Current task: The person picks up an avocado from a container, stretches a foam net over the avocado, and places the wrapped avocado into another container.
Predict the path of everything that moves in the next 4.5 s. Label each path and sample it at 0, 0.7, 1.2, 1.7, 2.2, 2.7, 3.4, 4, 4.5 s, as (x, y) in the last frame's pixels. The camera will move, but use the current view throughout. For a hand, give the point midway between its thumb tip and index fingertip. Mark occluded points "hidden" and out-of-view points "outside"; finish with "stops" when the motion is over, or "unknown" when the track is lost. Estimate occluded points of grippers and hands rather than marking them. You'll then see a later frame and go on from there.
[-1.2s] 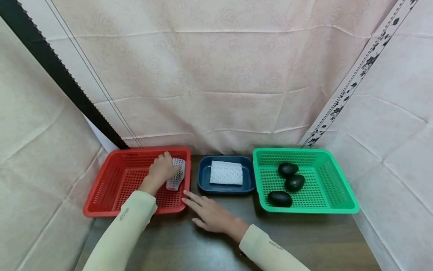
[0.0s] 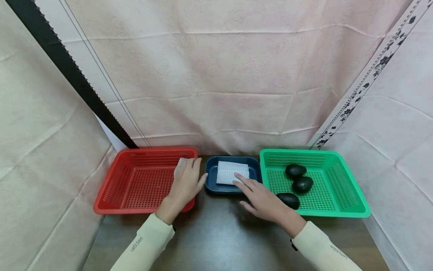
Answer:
dark avocado: (289, 200) (289, 200) (289, 200) (289, 200) (289, 200) (282, 201) (282, 201) (282, 199) (279, 192)
left hand: (202, 166) (217, 180) (223, 189) (222, 194) stops
right hand: (234, 192) (264, 185) (272, 186) (274, 189) (274, 194) (276, 196) (280, 199) (279, 199) (276, 191)

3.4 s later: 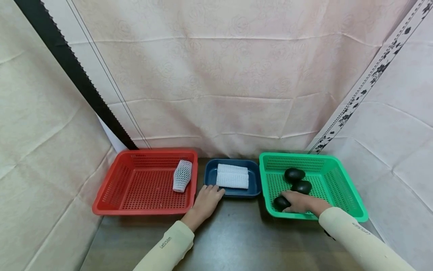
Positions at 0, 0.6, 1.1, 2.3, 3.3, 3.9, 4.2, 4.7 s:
dark avocado: (283, 202) (283, 200) (281, 193) (269, 186) (247, 199) (240, 208) (239, 212) (241, 217)
right hand: (279, 202) (278, 202) (275, 194) (262, 185) (238, 198) (232, 207) (232, 211) (236, 215)

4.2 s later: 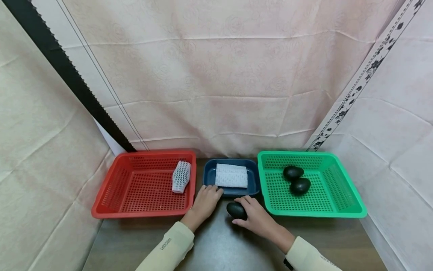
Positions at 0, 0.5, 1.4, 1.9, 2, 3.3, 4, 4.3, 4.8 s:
dark avocado: (237, 211) (239, 215) (244, 218) stops
right hand: (232, 210) (236, 214) (241, 219) (241, 217) (241, 217) (240, 218) (240, 217) (241, 212) (239, 205)

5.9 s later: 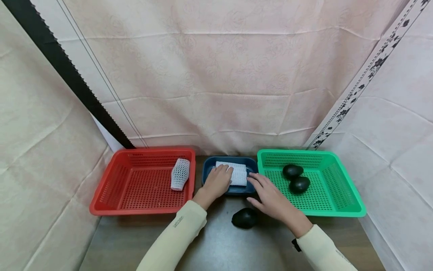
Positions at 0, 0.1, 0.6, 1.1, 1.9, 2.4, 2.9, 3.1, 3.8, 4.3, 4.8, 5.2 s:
white foam net sleeve: (236, 176) (236, 176) (236, 176) (235, 180) (237, 175) (242, 170) (244, 172) (245, 176) (247, 182) (245, 188) (241, 188) (238, 188)
left hand: (230, 175) (231, 174) (228, 174) (227, 174) (228, 172) (232, 170) (235, 172) (236, 174) (245, 175) (244, 175) (237, 172) (236, 172)
right hand: (245, 188) (245, 187) (246, 180) (246, 176) (251, 169) (252, 167) (250, 169) (251, 172) (248, 179) (249, 183) (250, 185) (248, 188)

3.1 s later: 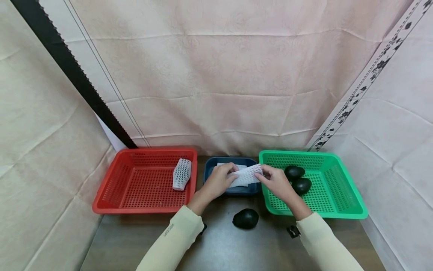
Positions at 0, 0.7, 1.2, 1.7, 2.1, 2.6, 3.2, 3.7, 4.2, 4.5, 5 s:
white foam net sleeve: (246, 175) (248, 180) (246, 186) (242, 185) (240, 186) (243, 188) (241, 187) (236, 189) (237, 188) stops
left hand: (238, 174) (247, 176) (245, 175) (238, 173) (237, 172) (244, 181) (239, 177) (232, 176) (235, 179) (239, 181) (239, 185)
right hand: (253, 172) (250, 179) (250, 184) (251, 185) (250, 188) (248, 185) (248, 185) (246, 191) (246, 187) stops

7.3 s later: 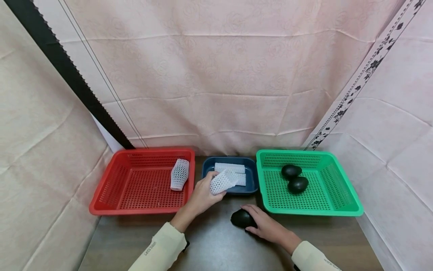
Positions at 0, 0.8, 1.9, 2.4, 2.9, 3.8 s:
dark avocado: (243, 218) (241, 211) (255, 181) (254, 177) (253, 180) (255, 181)
white foam net sleeve: (223, 181) (222, 180) (227, 181) (230, 181) (236, 182) (243, 184)
left hand: (221, 182) (219, 180) (222, 181) (225, 181) (232, 182) (239, 183)
right hand: (241, 217) (239, 209) (254, 181) stops

